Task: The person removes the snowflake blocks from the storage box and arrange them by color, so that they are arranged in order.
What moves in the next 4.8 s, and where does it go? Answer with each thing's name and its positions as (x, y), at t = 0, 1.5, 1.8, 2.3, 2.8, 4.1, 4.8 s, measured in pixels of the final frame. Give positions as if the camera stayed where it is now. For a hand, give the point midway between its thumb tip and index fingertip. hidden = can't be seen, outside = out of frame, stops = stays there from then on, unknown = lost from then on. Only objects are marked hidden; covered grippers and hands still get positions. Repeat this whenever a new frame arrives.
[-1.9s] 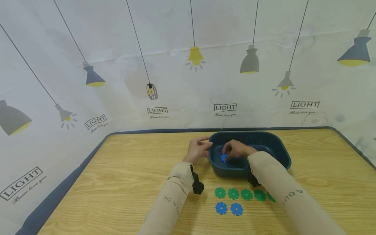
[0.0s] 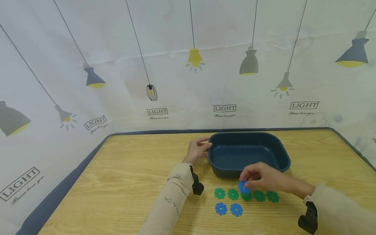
blue snowflake block: (244, 187) (251, 209) stops
right hand: (240, 180) (246, 201) (246, 196) (247, 165) (248, 156) (251, 165) (252, 165)

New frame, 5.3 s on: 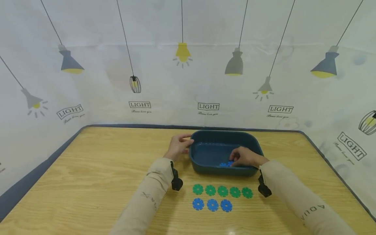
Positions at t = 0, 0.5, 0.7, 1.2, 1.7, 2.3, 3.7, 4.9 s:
blue snowflake block: (230, 164) (231, 164) (231, 163) (230, 162) (232, 160) (236, 158) (242, 200) (240, 206)
right hand: (229, 161) (230, 162) (230, 161) (229, 157) (229, 154) (233, 153) (238, 193) (236, 199)

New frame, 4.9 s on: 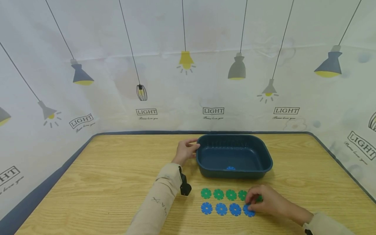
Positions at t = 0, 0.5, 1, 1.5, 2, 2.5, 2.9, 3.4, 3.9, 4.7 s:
right hand: (244, 202) (245, 179) (243, 158) (234, 162) (234, 165) (241, 166) (238, 167) (231, 165) stops

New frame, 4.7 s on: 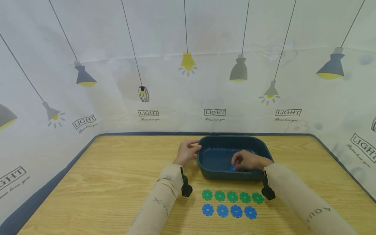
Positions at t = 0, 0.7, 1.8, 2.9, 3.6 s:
blue snowflake block: (233, 168) (238, 161) (258, 183) (263, 210) (263, 211)
right hand: (232, 165) (235, 155) (254, 177) (258, 201) (257, 201)

